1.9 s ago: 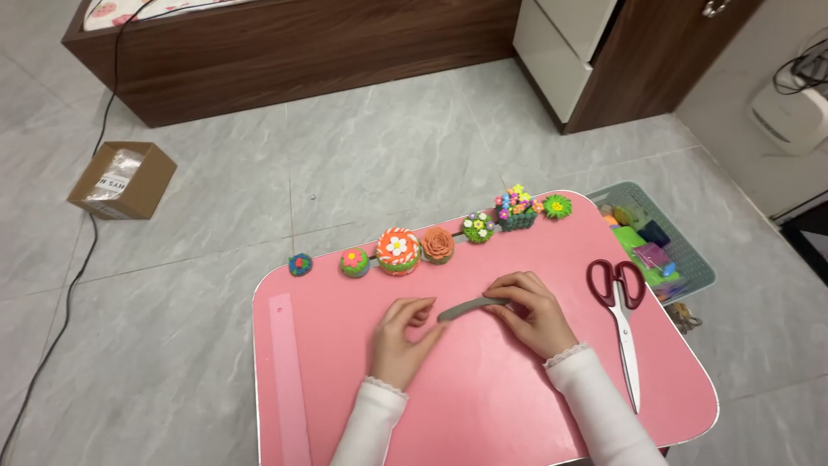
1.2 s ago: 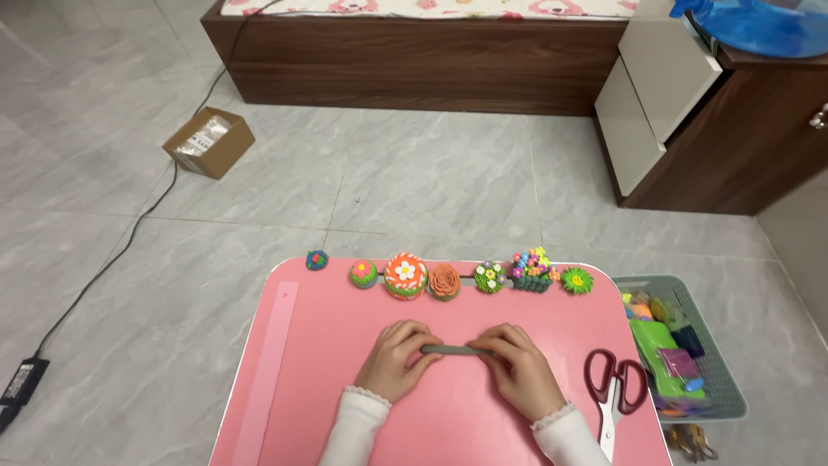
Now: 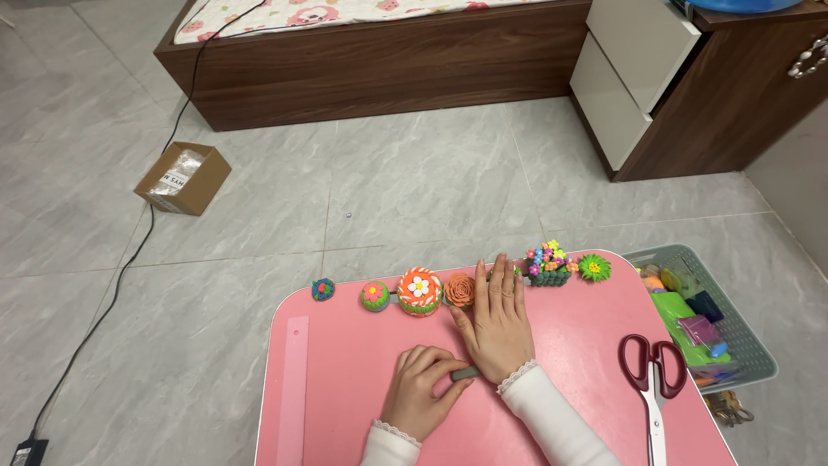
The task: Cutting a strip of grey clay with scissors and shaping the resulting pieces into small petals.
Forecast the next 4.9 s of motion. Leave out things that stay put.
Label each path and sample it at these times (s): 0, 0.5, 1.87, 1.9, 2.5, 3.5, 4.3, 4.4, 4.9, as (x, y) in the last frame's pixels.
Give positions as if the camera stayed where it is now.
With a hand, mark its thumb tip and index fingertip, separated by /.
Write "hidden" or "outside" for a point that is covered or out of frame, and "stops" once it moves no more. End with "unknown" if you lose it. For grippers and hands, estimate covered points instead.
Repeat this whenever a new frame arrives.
grey clay strip: (467, 373) (487, 367) (478, 369) (479, 369) (464, 371) (499, 357) (481, 363) (481, 365) (473, 371)
left hand: (471, 378)/(467, 368) (464, 375)/(467, 366) (456, 378)/(453, 373) (456, 378)/(453, 374) (457, 375)/(451, 373) (446, 378)/(437, 374) (455, 378)/(451, 368) stops
right hand: (452, 311)/(481, 262) (561, 287)/(534, 258) (498, 373)/(496, 358) (497, 374)/(494, 359) (451, 304)/(460, 262) (409, 314)/(416, 269) (507, 362)/(499, 344) (507, 366)/(505, 353) (478, 301)/(494, 266)

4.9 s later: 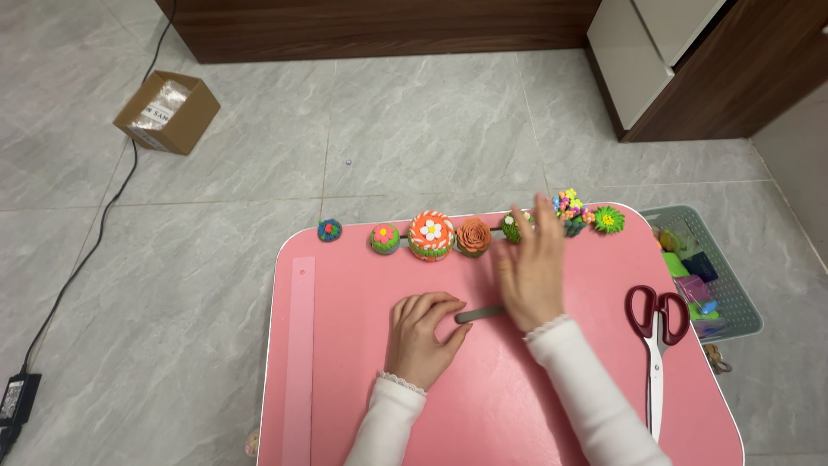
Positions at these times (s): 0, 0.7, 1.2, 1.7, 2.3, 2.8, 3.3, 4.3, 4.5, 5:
grey clay strip: (485, 312) (472, 316) (518, 304) (510, 306) (492, 311) (485, 314) (471, 315) (516, 303) (501, 305) (503, 306)
left hand: (469, 321)/(464, 308) (467, 320)/(462, 314) (462, 325)/(455, 317) (432, 320)/(421, 293) (464, 323)/(462, 316) (462, 323)/(464, 319) (462, 322)/(462, 317) (453, 322)/(451, 316) (445, 326)/(434, 306) (403, 312)/(403, 291)
right hand: (496, 243)/(515, 208) (454, 237)/(481, 188) (430, 252)/(450, 206) (421, 260)/(431, 219) (516, 315)/(513, 302) (510, 264)/(507, 231) (463, 252)/(473, 208) (429, 248)/(438, 210) (412, 260)/(416, 223) (419, 248)/(420, 217)

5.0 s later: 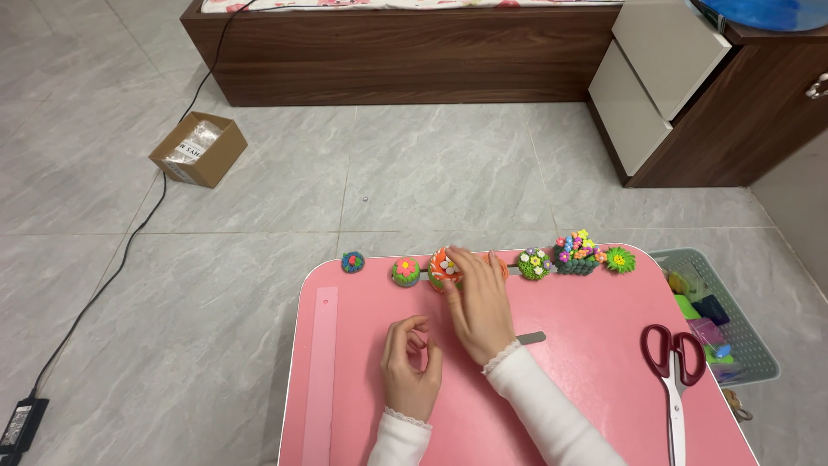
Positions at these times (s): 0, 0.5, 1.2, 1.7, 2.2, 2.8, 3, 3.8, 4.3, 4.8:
grey clay strip: (528, 339) (542, 338) (512, 348) (494, 354) (542, 338) (488, 362) (504, 363) (536, 351) (509, 360) (495, 363)
left hand: (427, 344)/(428, 323) (447, 344)/(454, 337) (491, 361)/(485, 352) (452, 345)/(453, 327) (439, 343)/(442, 330) (487, 369)/(478, 352) (460, 362)/(464, 342) (423, 348)/(428, 336) (461, 355)/(466, 345) (466, 357)/(471, 351)
right hand: (446, 282)/(446, 253) (474, 355)/(469, 319) (531, 349)/(527, 336) (478, 284)/(493, 244) (459, 281)/(461, 254) (489, 367)/(485, 354) (519, 327)/(507, 317) (438, 299)/(439, 267) (500, 373)/(493, 341) (485, 383)/(482, 350)

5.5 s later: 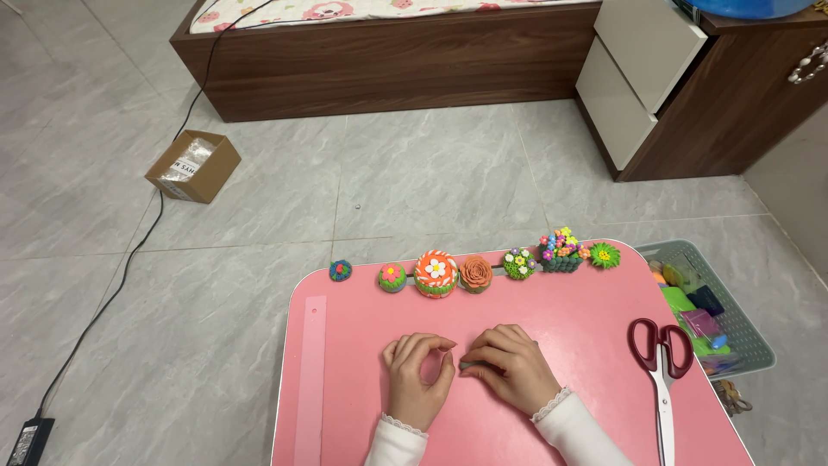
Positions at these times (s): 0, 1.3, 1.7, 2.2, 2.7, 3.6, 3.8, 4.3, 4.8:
grey clay strip: (467, 365) (488, 358) (493, 356) (493, 356) (495, 355) (488, 350) (490, 349) (499, 347) (505, 346)
left hand: (449, 358)/(453, 349) (480, 364)/(475, 358) (477, 361)/(473, 357) (477, 364)/(471, 356) (470, 363)/(464, 354) (470, 357)/(466, 350) (469, 357)/(467, 351) (489, 360)/(481, 342) (510, 359)/(501, 342)
right hand: (460, 368)/(463, 362) (488, 370)/(488, 350) (495, 369)/(494, 341) (514, 362)/(515, 347) (523, 359)/(525, 348) (512, 353)/(511, 343) (514, 354)/(510, 340) (650, 350)/(655, 326) (642, 345)/(664, 353)

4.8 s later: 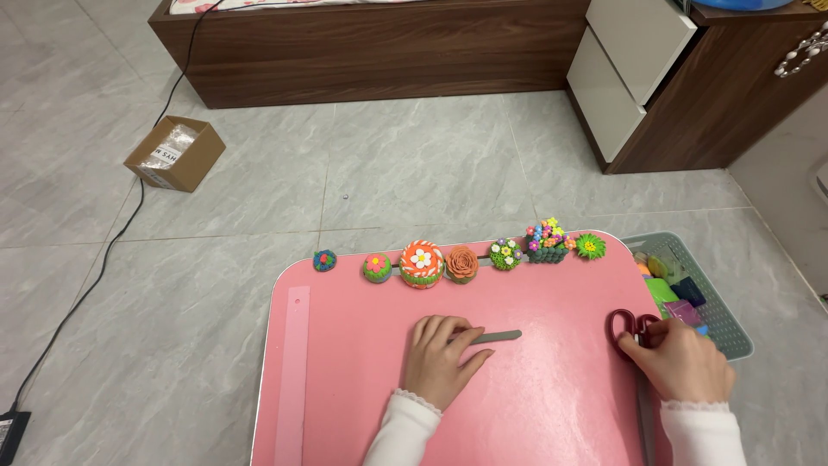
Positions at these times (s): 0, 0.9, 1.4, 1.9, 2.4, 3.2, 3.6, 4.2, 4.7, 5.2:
grey clay strip: (486, 337) (440, 296) (428, 302) (504, 369) (482, 354) (501, 338) (510, 333) (481, 331) (470, 327) (464, 339)
red-handled scissors: (642, 373) (564, 426) (584, 431) (559, 420) (534, 403) (559, 399) (563, 389) (572, 394) (554, 397) (547, 404)
left hand: (491, 349)/(482, 332) (444, 311)/(447, 296) (431, 304)/(440, 293) (508, 364)/(527, 359) (485, 348)/(502, 347) (507, 342)/(509, 333) (513, 340)/(514, 329) (490, 327)/(486, 303) (472, 323)/(479, 318) (463, 324)/(471, 311)
right hand: (621, 335)/(643, 342) outside (597, 461)/outside outside (547, 449)/(544, 392) (562, 421)/(536, 396) (563, 410)/(546, 388) (572, 413)/(556, 395) (550, 435)/(548, 397) (544, 439)/(542, 399)

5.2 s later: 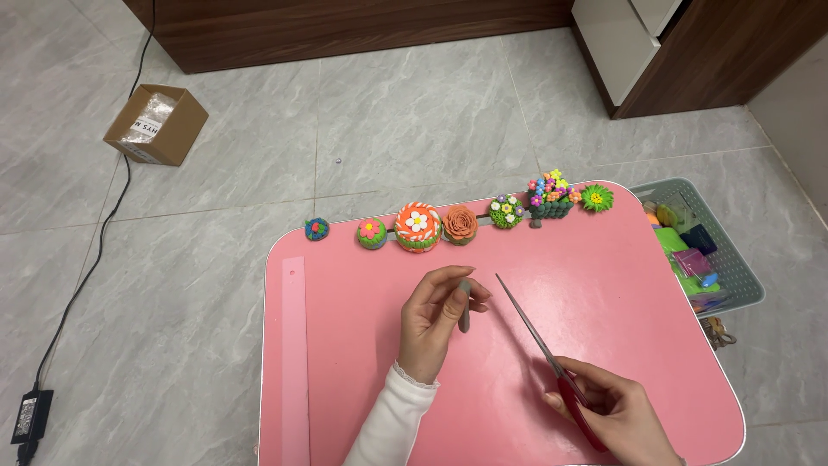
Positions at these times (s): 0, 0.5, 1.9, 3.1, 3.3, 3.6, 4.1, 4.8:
grey clay strip: (464, 307) (466, 331) (474, 329) (497, 300) (501, 300) (511, 307) (458, 271) (491, 287)
red-handled scissors: (554, 365) (549, 368) (547, 365) (568, 272) (564, 268) (570, 267) (543, 348) (534, 353)
left hand: (462, 291)/(472, 277) (472, 298)/(475, 289) (476, 300)/(482, 292) (479, 312)/(471, 290) (490, 319)/(487, 299) (499, 330)/(497, 302) (446, 293)/(451, 271) (478, 302)/(469, 289)
right hand: (550, 399)/(548, 360) (541, 400)/(537, 363) (536, 397)/(535, 360) (519, 310)/(544, 281) (519, 301)/(542, 274) (521, 301)/(546, 271) (558, 386)/(523, 354) (540, 383)/(522, 356)

